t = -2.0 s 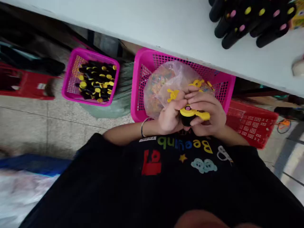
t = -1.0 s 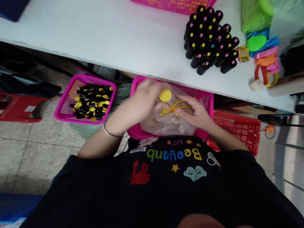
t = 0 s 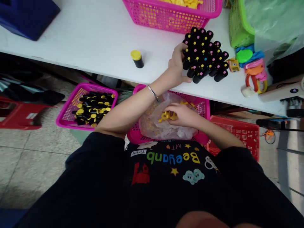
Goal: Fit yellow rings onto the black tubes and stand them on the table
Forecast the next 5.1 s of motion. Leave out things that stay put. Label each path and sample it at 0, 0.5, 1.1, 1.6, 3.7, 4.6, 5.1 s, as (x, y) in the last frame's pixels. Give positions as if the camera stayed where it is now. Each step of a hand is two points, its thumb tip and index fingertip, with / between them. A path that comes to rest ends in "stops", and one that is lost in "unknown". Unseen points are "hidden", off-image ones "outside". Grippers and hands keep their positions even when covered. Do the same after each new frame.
black tube: (186, 64) (182, 66) (170, 77) (169, 81) hidden (166, 78) (172, 88)
yellow ring cap: hidden (173, 115) (174, 75) (173, 78) (173, 76) (172, 76) (179, 79)
left hand: (190, 80)/(188, 50) (178, 65)/(182, 65) (170, 84)/(175, 73) (170, 87)/(174, 70) unknown
right hand: (168, 120)/(161, 114) (171, 116)/(170, 115) (178, 83)/(172, 82) (178, 83)/(169, 83) (172, 87)/(164, 81) (167, 81)/(167, 79) (171, 101)/(172, 80)

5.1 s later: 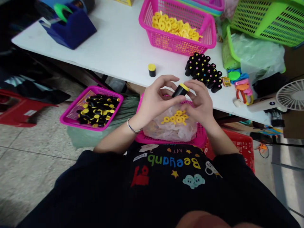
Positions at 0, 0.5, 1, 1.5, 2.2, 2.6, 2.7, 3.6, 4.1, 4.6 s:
black tube: (179, 92) (192, 108) (181, 102) (155, 74) (159, 71) (157, 71) (156, 71) (152, 72) stops
yellow ring cap: (184, 87) (191, 97) (181, 94) (156, 66) hidden hidden hidden (152, 66) stops
black tube: hidden hidden hidden hidden hidden hidden hidden (195, 82) (176, 100) (174, 115)
yellow ring cap: hidden hidden hidden hidden hidden hidden hidden hidden (175, 120) (178, 113)
left hand: (182, 99)/(178, 83) (188, 120)/(187, 94) (179, 111)/(182, 93) (162, 80)/(159, 65) (167, 74)/(164, 62) (163, 74)/(160, 74) (162, 73)/(160, 71) (194, 91)/(198, 71) (182, 103)/(180, 92) (178, 123)/(180, 103)
right hand: (178, 102)/(180, 86) (197, 117)/(190, 90) (182, 109)/(182, 88) (176, 116)/(173, 113) (176, 117)/(173, 115) (173, 119)/(170, 116) (173, 118)/(169, 117) (168, 120)/(163, 121) (173, 119)/(172, 121) (181, 121)/(176, 118)

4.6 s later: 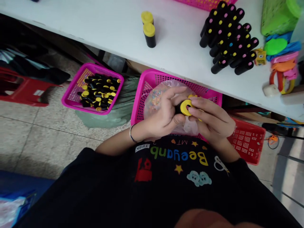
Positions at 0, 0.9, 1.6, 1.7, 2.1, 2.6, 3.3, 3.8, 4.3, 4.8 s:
black tube: (180, 109) (186, 119) (157, 72) (143, 55) (143, 48) (143, 38) stops
yellow ring cap: (187, 107) (190, 111) (162, 71) (144, 48) (142, 39) (140, 27) stops
black tube: (218, 67) (218, 67) (218, 67) (218, 67) (218, 67) (217, 67) (212, 67) (194, 57) stops
yellow ring cap: hidden hidden hidden hidden hidden (175, 108) (175, 109) (170, 106) (174, 103) (177, 102)
left hand: (185, 122)/(191, 92) (187, 112)/(186, 99) (167, 82)/(159, 46) (150, 65)/(134, 24) (178, 53)/(160, 28) (216, 75)/(217, 58) (210, 72)/(211, 61) (196, 64)/(189, 56) (194, 66)/(188, 57) (193, 67)/(186, 58)
right hand: (190, 116)/(182, 112) (192, 130)/(187, 113) (183, 108)/(184, 91) (187, 103)/(186, 94) (178, 114)/(177, 107) (178, 112)/(177, 112) (178, 113)/(176, 112) (169, 108)/(172, 107) (172, 103)/(176, 102) (176, 104)/(178, 100)

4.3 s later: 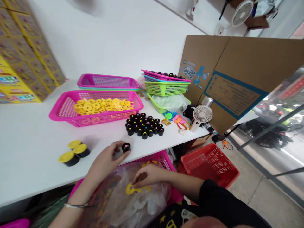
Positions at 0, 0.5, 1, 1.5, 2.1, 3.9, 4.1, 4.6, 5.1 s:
black tube: (126, 148) (125, 148) (125, 149) (125, 148) (128, 147) (137, 187) (135, 183) (130, 177) (97, 151)
yellow ring cap: (130, 189) (131, 186) (162, 147) (166, 137) (171, 126) (138, 180) (138, 179) (132, 172) (94, 145)
left hand: (130, 150)/(124, 146) (129, 151)/(123, 147) (130, 152)/(124, 147) (129, 152)/(124, 146) (131, 153)/(127, 147) (126, 193)/(130, 173) (134, 194)/(133, 169) (133, 178)/(129, 166) (97, 150)/(93, 137)
right hand: (127, 192)/(132, 186) (131, 190)/(133, 183) (162, 146)/(160, 142) (176, 127)/(171, 125) (171, 129)/(168, 125) (138, 182)/(130, 180) (134, 183)/(127, 176) (131, 173)/(126, 166) (136, 187)/(132, 186)

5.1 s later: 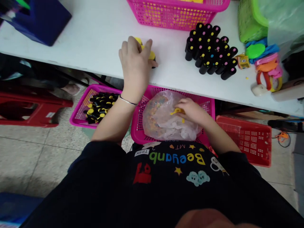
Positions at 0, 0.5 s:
left hand: (153, 61)/(151, 41) (189, 61)/(189, 30)

